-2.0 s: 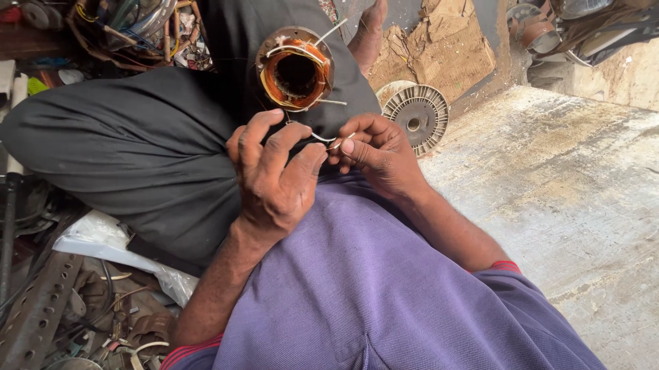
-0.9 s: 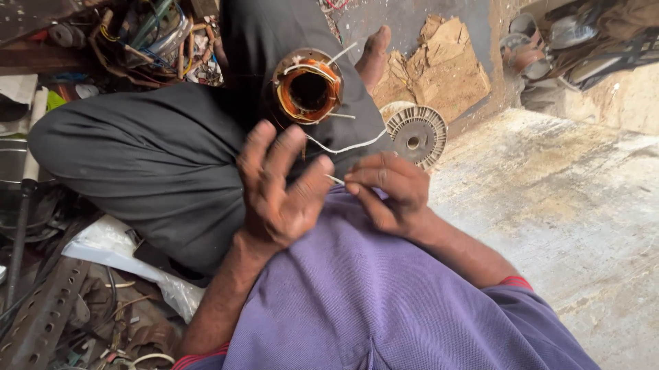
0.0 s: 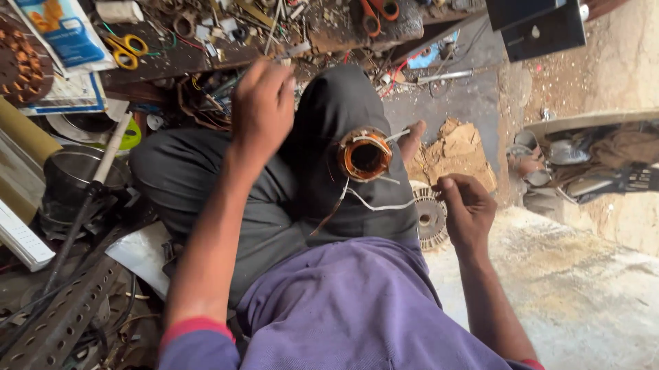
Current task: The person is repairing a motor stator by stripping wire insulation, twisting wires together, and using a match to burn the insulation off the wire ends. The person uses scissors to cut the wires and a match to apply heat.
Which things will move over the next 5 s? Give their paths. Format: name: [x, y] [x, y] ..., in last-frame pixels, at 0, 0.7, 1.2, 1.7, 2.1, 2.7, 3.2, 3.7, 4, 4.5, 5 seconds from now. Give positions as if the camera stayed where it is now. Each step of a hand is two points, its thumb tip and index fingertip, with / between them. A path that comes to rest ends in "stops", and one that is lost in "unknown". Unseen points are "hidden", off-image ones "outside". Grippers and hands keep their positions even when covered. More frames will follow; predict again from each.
copper-wound motor stator: [364, 155] [364, 155] [384, 159] [370, 145] [366, 145] [366, 151] stops
short white insulation sleeve: hidden hidden hidden hidden hidden hidden hidden hidden hidden [403, 219] [414, 203]
left hand: [293, 83]/[294, 69] [324, 7]/[323, 0] [355, 133]/[357, 125] [334, 153]/[332, 138] [339, 163]/[331, 145] [354, 223]/[350, 208] [336, 213]/[348, 201] [375, 257]/[381, 246] [382, 240]/[390, 219] [392, 229]/[395, 213] [397, 220]/[390, 217]
right hand: [444, 185]/[442, 181] [419, 190]/[424, 179] [403, 177]/[402, 158] [397, 128]/[386, 118] [387, 118]/[379, 116] [393, 233]/[400, 217] [487, 202]/[486, 198] [369, 238]/[368, 222] [384, 238]/[385, 230] [399, 225]/[396, 221] [418, 205]/[416, 194]

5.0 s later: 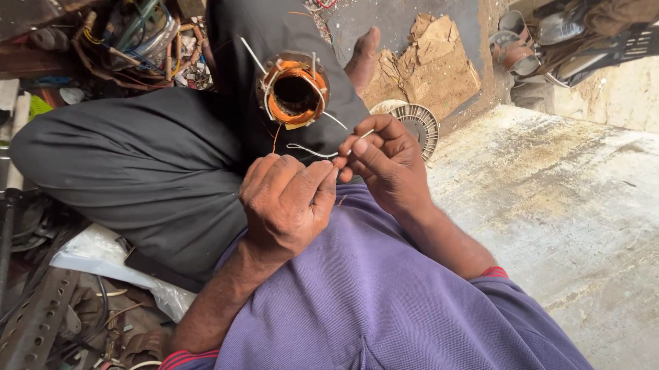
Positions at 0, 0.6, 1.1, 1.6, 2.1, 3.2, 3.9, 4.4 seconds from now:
short white insulation sleeve: [360, 141] [358, 146] [365, 147] [360, 145] [360, 143] [350, 160] [299, 180] [292, 157]
left hand: [335, 166]/[325, 165] [340, 163]/[331, 163] [341, 169]/[329, 153] [337, 165]/[326, 156] [337, 166]/[329, 157] [327, 164]/[328, 156] [290, 176]/[289, 162] [299, 166]/[300, 158]
right hand: [364, 143]/[361, 131] [360, 148]/[359, 137] [359, 154]/[358, 142] [354, 155]/[355, 136] [354, 152]/[358, 127] [342, 168]/[342, 159] [334, 207]/[345, 196] [323, 251]/[331, 232]

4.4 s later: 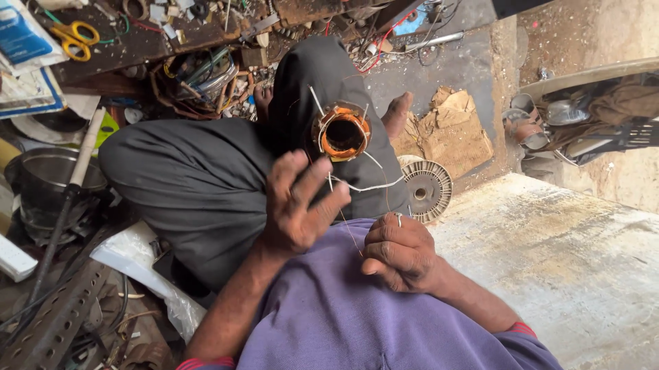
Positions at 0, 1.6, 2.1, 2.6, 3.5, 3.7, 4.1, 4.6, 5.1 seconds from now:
short white insulation sleeve: [373, 159] [395, 184] [403, 185] [414, 183] [427, 192] stops
right hand: [357, 268]/[364, 253] [387, 190]/[381, 182] [389, 186]/[382, 185] [396, 180]/[390, 181] [453, 179]/[445, 180] [459, 175]/[451, 177] [456, 171]/[454, 165] [413, 164]/[410, 144] [400, 154]/[394, 143]

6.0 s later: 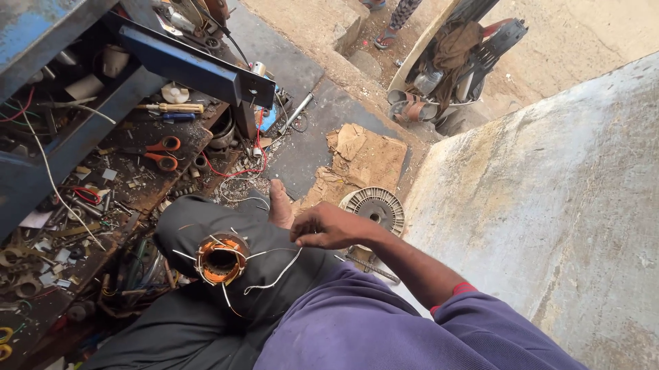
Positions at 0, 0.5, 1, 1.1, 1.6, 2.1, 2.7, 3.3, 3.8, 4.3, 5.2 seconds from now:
right hand: [296, 247]/[291, 240] [286, 257]/[282, 250] [283, 249]/[280, 244] [283, 246]/[277, 244] [288, 252]/[272, 255] [295, 213]/[288, 172] [555, 57]/outside [550, 47]/[361, 87] [277, 228]/[269, 219] [280, 251]/[281, 246] [432, 115]/[406, 53]

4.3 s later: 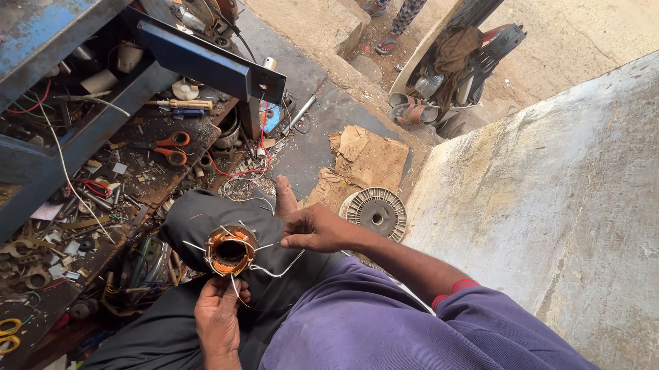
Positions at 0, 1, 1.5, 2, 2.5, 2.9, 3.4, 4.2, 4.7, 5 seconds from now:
long white insulation sleeve: [282, 272] [282, 272] [282, 272] [282, 272] [282, 272] [282, 272] [282, 272] [277, 274] [289, 296] [275, 293]
left hand: [235, 281]/[234, 275] [231, 278]/[229, 270] [229, 281]/[228, 273] [203, 281]/[212, 276] [211, 277]/[215, 273] [213, 276]/[215, 273] [204, 285]/[207, 282] [185, 350]/[188, 348] outside outside/[217, 366]
right hand: [286, 245]/[287, 240] [432, 108]/[407, 49] [287, 217]/[260, 183] [283, 259]/[283, 254] [277, 257]/[277, 250] [274, 253]/[273, 247] [287, 230]/[286, 223] [306, 207]/[306, 204] [307, 194]/[307, 193] [303, 197]/[300, 189]

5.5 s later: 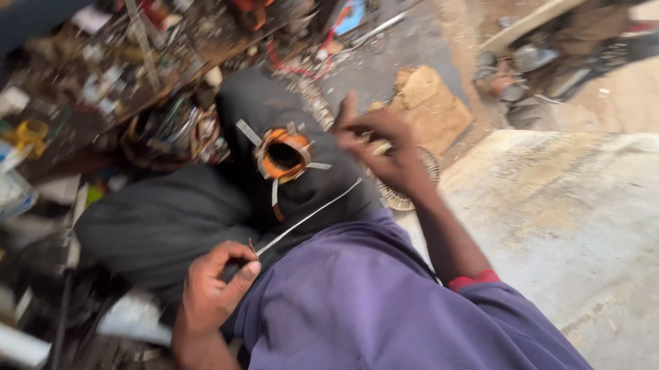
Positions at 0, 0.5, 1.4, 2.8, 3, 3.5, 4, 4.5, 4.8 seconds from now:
copper-wound motor stator: [283, 154] [283, 167] [239, 166] [262, 175] stops
left hand: [259, 263]/[251, 250] [232, 143]/[230, 133] [244, 166]/[237, 157] [274, 221]/[270, 221] [243, 238]/[227, 236] [261, 162]/[261, 147] [268, 174]/[266, 159] [262, 188]/[235, 163] outside
right hand: [348, 146]/[349, 128] [283, 148]/[284, 139] [247, 175]/[222, 148] [324, 159]/[327, 154] [310, 145]/[313, 125] [282, 162]/[286, 153] [290, 158]/[291, 149] [303, 140]/[300, 126] [320, 112]/[314, 91]

